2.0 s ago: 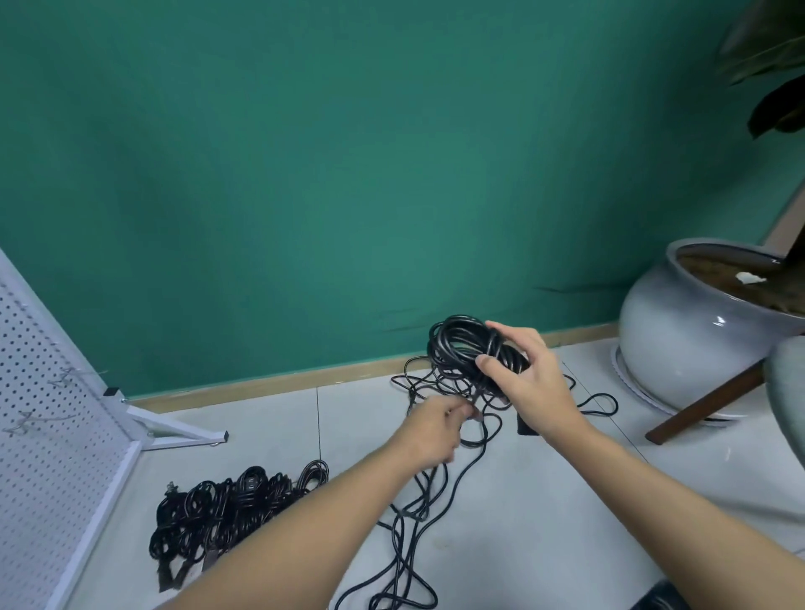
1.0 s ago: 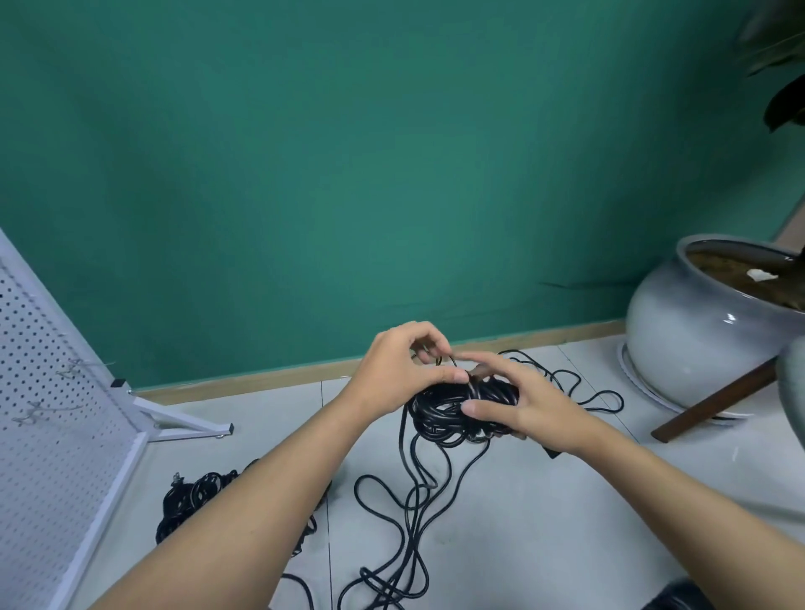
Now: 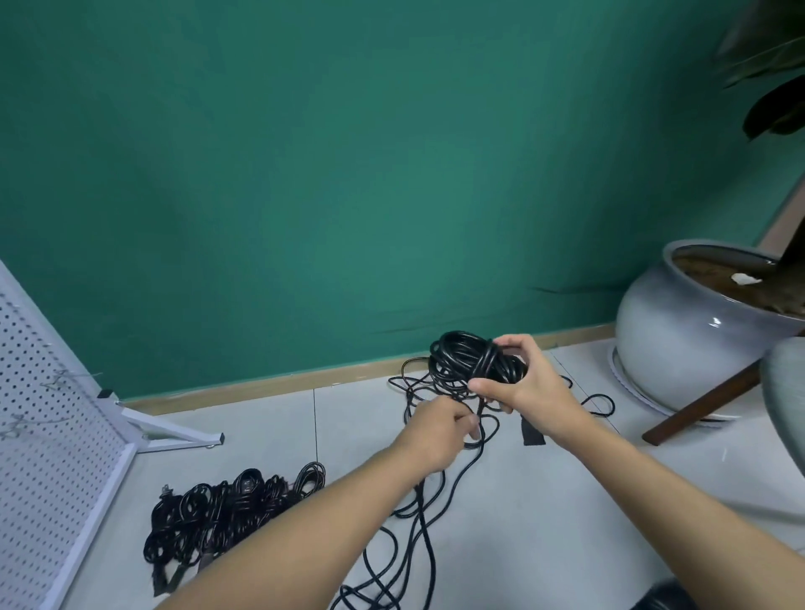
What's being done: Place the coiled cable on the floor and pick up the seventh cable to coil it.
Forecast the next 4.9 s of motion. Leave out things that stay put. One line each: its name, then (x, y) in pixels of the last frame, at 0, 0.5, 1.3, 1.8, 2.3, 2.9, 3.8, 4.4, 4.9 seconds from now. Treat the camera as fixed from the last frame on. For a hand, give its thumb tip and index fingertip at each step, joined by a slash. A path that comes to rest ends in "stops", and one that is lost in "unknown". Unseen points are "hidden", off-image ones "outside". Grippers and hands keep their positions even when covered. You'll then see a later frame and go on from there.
black power cable: (474, 361) (477, 386) (469, 379) (476, 358) (479, 385) (445, 411) (475, 361) (467, 397) (437, 419)
left hand: (472, 414)/(475, 436) (458, 387)/(466, 385) (401, 353)/(420, 369) (471, 410)/(472, 423) (473, 400)/(453, 387) (439, 345)/(434, 351) (458, 397)/(464, 413) (457, 393)/(449, 392) (449, 390)/(438, 375)
right hand: (467, 382)/(493, 345) (469, 403)/(455, 356) (475, 378)/(471, 322) (467, 380)/(483, 331) (464, 402)/(455, 353) (446, 419)/(438, 355) (467, 376)/(482, 329) (464, 422)/(459, 377) (444, 455)/(439, 384)

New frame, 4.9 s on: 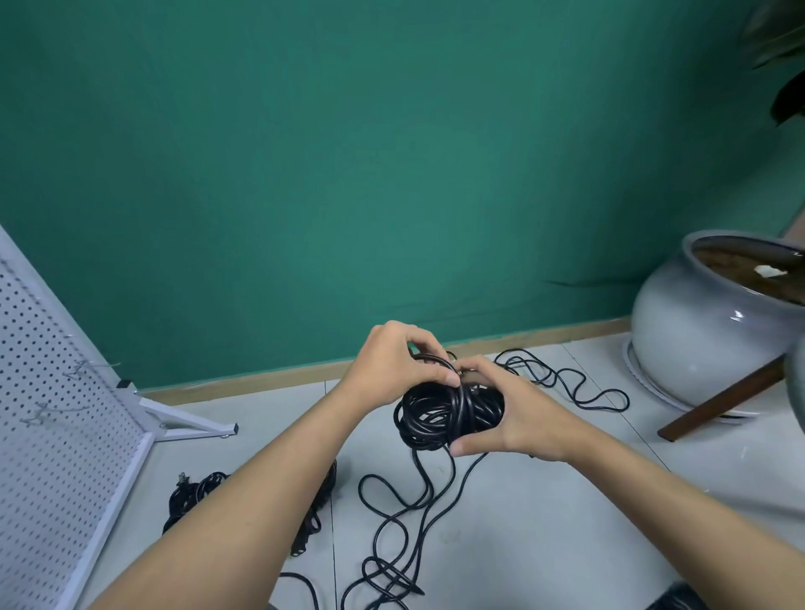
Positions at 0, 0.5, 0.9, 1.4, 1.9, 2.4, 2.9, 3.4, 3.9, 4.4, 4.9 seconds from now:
black power cable: (449, 411) (444, 415) (433, 416) (449, 373) (477, 352) (482, 374) (478, 373) (501, 371) (501, 374) (489, 377) (485, 384)
left hand: (461, 383)/(450, 367) (448, 365)/(443, 360) (434, 360)/(427, 358) (412, 387)/(425, 388) (449, 364)/(450, 332) (448, 351)/(469, 350) (458, 344)/(463, 336) (461, 328)/(471, 325) (473, 342)/(475, 323) (466, 349)/(464, 345) (470, 346)/(454, 365)
right hand: (456, 448)/(451, 376) (450, 454)/(439, 384) (443, 444)/(429, 385) (458, 413)/(459, 336) (476, 377)/(483, 326) (479, 359)/(465, 340) (480, 357)/(465, 338) (496, 339)/(485, 356) (495, 338)/(485, 354) (488, 346)/(477, 353) (480, 352)/(470, 357)

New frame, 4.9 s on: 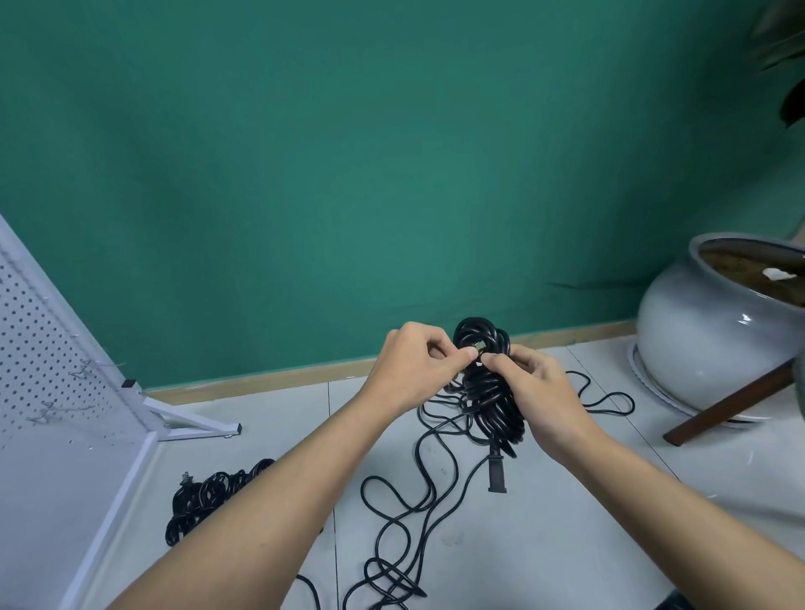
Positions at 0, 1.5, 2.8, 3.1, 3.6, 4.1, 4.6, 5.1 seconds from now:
black power cable: (488, 387) (451, 398) (449, 383) (452, 387) (458, 383) (437, 377) (362, 365) (313, 374)
left hand: (474, 349)/(457, 368) (444, 367)/(441, 367) (451, 339)/(451, 362) (460, 348)/(459, 360) (458, 338)/(447, 364) (426, 326)/(423, 354) (338, 328)/(342, 350) (289, 338)/(295, 354)
right hand: (483, 355)/(474, 360) (474, 380)/(471, 371) (476, 365)/(466, 363) (462, 372)/(486, 390) (478, 363)/(504, 382) (464, 367)/(493, 387) (385, 363)/(390, 369) (314, 343)/(334, 348)

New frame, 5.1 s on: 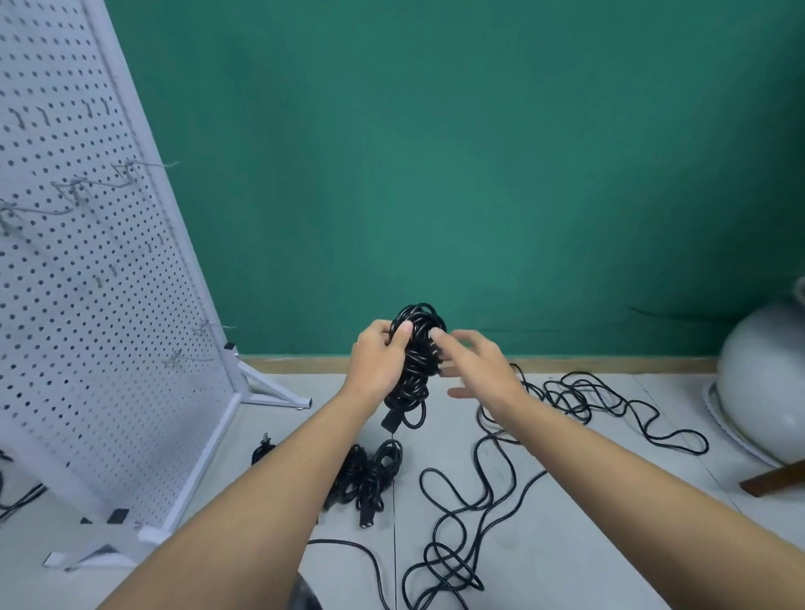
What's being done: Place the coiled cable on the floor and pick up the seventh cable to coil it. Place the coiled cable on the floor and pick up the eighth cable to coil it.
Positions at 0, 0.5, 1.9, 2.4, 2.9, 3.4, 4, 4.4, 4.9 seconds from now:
black power cable: (416, 357) (383, 365) (299, 449) (305, 449) stops
black power cable: (484, 501) (484, 501) (484, 501) (484, 501) (484, 501) (473, 533) (488, 503) (524, 463) (571, 386)
left hand: (408, 320)/(409, 336) (367, 332)/(379, 345) (285, 466)/(286, 442) (353, 472)/(357, 448) (419, 579)/(423, 553) (427, 564)/(442, 550) (466, 503)/(480, 487) (513, 437)/(536, 423) (580, 381)/(597, 358)
right hand: (434, 328)/(442, 335) (388, 380)/(389, 360) (315, 472)/(314, 452) (392, 481)/(379, 462) (477, 553)/(476, 542) outside (514, 609)/(520, 584) (560, 541)/(543, 502) (609, 411)/(605, 381)

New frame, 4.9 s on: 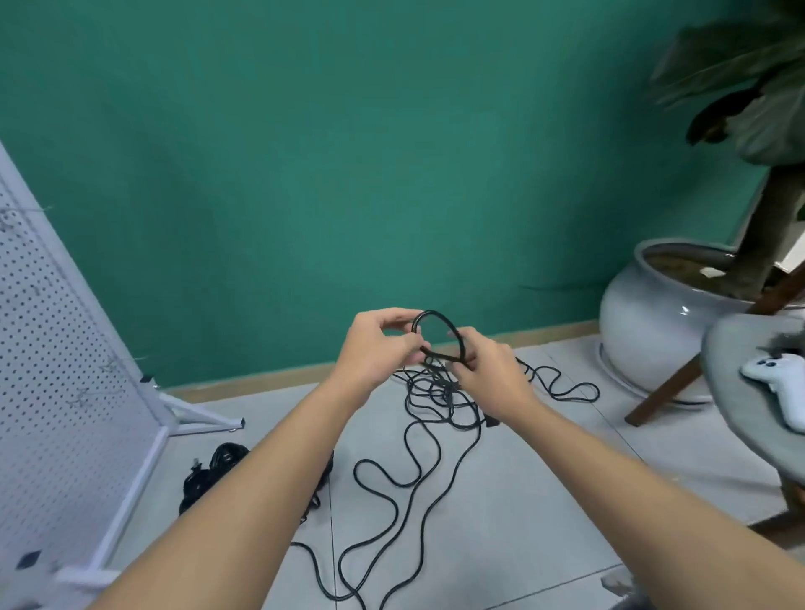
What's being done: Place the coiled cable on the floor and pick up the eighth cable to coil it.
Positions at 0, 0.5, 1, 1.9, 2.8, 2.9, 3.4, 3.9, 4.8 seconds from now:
black power cable: (439, 352) (444, 348) (430, 350) (473, 370) (445, 370) (445, 374) (442, 366) (447, 352) (502, 357)
left hand: (416, 340)/(424, 320) (424, 332)/(419, 312) (404, 333)/(409, 316) (433, 387)/(429, 393) (434, 341)/(414, 322) (436, 346)/(415, 328) (414, 353)/(412, 357) (420, 309)/(420, 314) (434, 397)/(434, 402)
right hand: (454, 363)/(450, 341) (437, 347)/(432, 348) (429, 343)/(421, 348) (466, 322)/(469, 338) (423, 362)/(427, 372) (426, 367)/(425, 379) (436, 341)/(433, 357) (437, 337)/(426, 338) (487, 327)/(488, 348)

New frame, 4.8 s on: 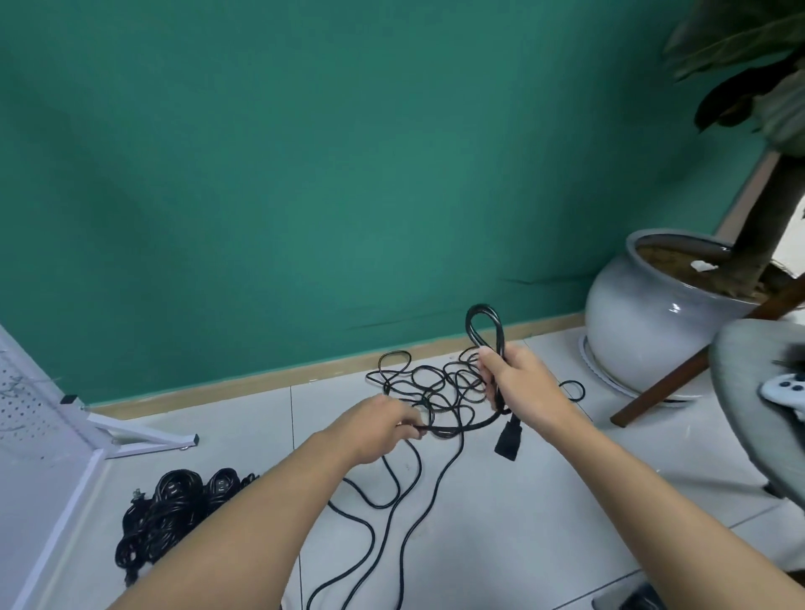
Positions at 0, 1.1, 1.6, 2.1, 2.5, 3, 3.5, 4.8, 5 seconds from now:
black power cable: (489, 365) (458, 388) (463, 366) (453, 374) (505, 371) (571, 373) (474, 404) (471, 377) (472, 380)
left hand: (417, 429)/(417, 432) (403, 377)/(408, 371) (425, 339)/(426, 340) (427, 337)/(431, 344) (460, 431)/(491, 410) (489, 426)/(482, 429) (456, 395)/(440, 361) (446, 367)/(434, 364) (446, 374)/(448, 376)
right hand: (481, 349)/(483, 376) (452, 387)/(455, 413) (463, 368)/(438, 362) (449, 379)/(441, 395) (500, 366)/(487, 371) (564, 356)/(558, 373) (458, 396)/(464, 417) (459, 368)/(454, 385) (465, 368)/(459, 386)

